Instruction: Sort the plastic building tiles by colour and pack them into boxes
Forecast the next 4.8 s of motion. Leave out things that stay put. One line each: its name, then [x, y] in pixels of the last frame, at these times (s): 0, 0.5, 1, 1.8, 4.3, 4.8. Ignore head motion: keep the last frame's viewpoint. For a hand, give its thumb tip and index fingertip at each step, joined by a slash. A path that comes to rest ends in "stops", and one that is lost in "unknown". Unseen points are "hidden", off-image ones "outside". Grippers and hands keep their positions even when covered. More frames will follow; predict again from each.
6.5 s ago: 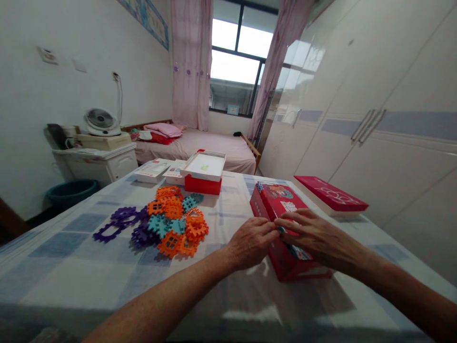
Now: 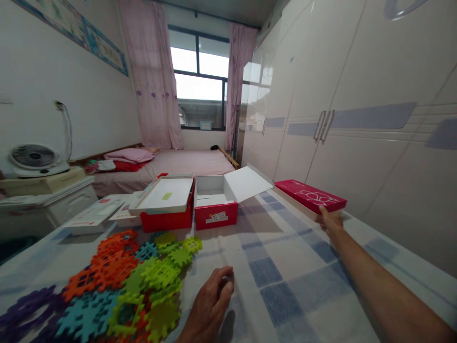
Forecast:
flat crimson box lid: [309, 194] [311, 198] [308, 192] [263, 217] hidden [263, 224]
shallow beige box tray: [307, 207] [307, 207] [307, 207] [307, 207] [297, 277] [218, 237]
bunch of yellow tiles: hidden hidden hidden [306, 204] [284, 297] [181, 288]
left hand: [230, 281]/[235, 273] [230, 282]/[235, 273] [231, 281]/[235, 273] [233, 280]/[236, 274] outside/[195, 293] [162, 336]/[185, 304]
right hand: [317, 207]/[323, 211] [321, 207]/[324, 208] [315, 220]/[321, 216] [295, 233]/[283, 224] [438, 316]/[404, 318] [192, 149]/[181, 166]

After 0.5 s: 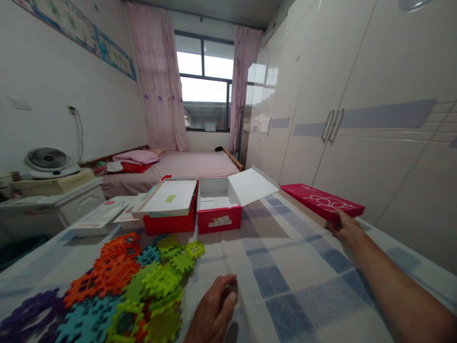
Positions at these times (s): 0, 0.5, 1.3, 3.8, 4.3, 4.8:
flat crimson box lid: [321, 202] [318, 196] [269, 221] hidden [269, 230] [269, 230]
shallow beige box tray: [316, 212] [316, 212] [316, 212] [309, 293] [222, 243] [167, 231]
bunch of yellow tiles: hidden hidden [315, 208] [294, 316] [183, 298] [128, 310]
left hand: [234, 292]/[239, 282] [235, 290]/[240, 282] [237, 290]/[240, 283] outside/[196, 302] outside/[186, 315] [155, 325]/[171, 310]
right hand: [331, 212]/[335, 213] [325, 227]/[332, 222] [304, 240]/[290, 229] unknown

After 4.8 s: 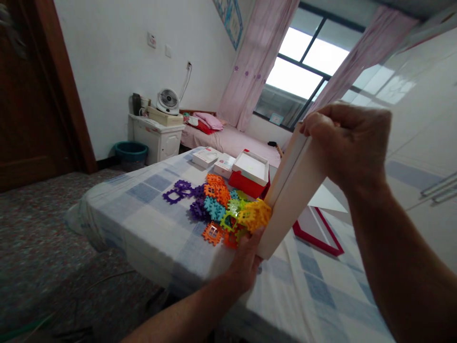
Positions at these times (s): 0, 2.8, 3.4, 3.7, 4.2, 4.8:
flat crimson box lid: [318, 231] [318, 231] [332, 228] [340, 225] stops
shallow beige box tray: [293, 191] [377, 254] stops
bunch of yellow tiles: [255, 215] [258, 226] [258, 226] [258, 226] [258, 226] hidden
pile of mixed-colour tiles: [220, 210] [220, 210] [220, 210] [220, 210] [220, 210] [228, 217]
left hand: [261, 231]/[261, 231] [314, 265]/[310, 278] [313, 266]/[311, 281] [313, 267]/[312, 284] [322, 268]/[326, 264] [219, 200]/[210, 187]
right hand: [308, 125]/[299, 137] [357, 259]/[374, 264] [330, 240]/[325, 236] [309, 238]/[307, 239] [298, 236]/[299, 228] [240, 248]/[255, 217]

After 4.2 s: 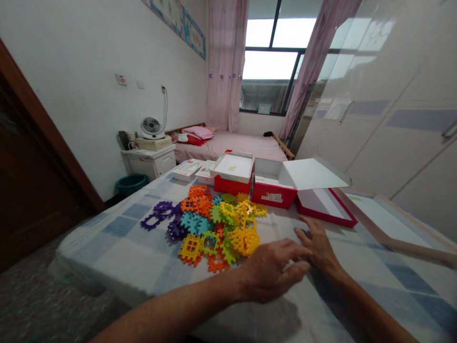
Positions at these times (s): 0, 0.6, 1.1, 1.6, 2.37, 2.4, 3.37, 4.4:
pile of mixed-colour tiles: [213, 227] [214, 227] [230, 227] [230, 231] [229, 233] [229, 233] [227, 233] [232, 234]
left hand: [308, 267]/[318, 259] [196, 212]/[188, 201] [234, 217]/[232, 198] [264, 213]/[270, 202] [220, 198]/[214, 191] [221, 198]/[215, 191] [172, 212]/[161, 205] [224, 214]/[219, 205]
right hand: [298, 227]/[298, 217] [228, 259]/[239, 220] [242, 241]/[255, 214] [272, 226]/[274, 214] [265, 224]/[270, 210] stops

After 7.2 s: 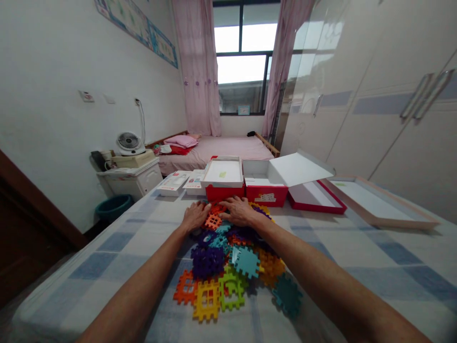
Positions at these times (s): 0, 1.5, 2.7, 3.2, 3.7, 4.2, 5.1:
pile of mixed-colour tiles: [230, 250] [244, 246] [244, 252] stops
stack of solid purple tiles: hidden hidden [293, 264] [292, 262] [298, 267] [303, 255] [442, 266]
left hand: [211, 205]/[212, 206] [242, 293]/[249, 253] [195, 209]/[196, 209] stops
right hand: [219, 214]/[219, 203] [283, 241]/[279, 223] [293, 252]/[286, 232] [295, 246]/[296, 240] [294, 274]/[296, 263] [294, 256]/[295, 241] [362, 223]/[359, 218]

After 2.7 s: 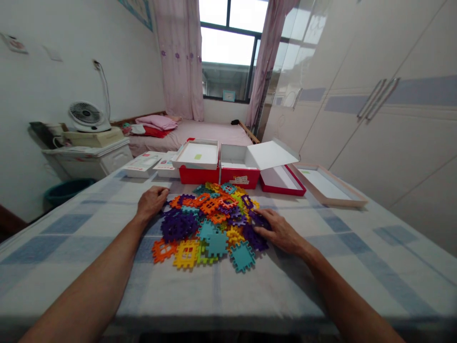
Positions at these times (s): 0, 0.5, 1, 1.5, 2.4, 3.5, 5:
stack of solid purple tiles: [256, 236] [255, 235] [257, 237] [263, 227] [360, 229] stops
bunch of purple window tiles: [248, 202] [248, 202] [248, 202] [248, 202] [248, 202] [237, 212] [248, 219]
right hand: [257, 226]/[253, 211] [259, 221]/[261, 217] [254, 243]/[258, 235] [256, 229]/[259, 217] [315, 202]/[314, 198] [235, 215]/[239, 211] [242, 215]/[238, 215]

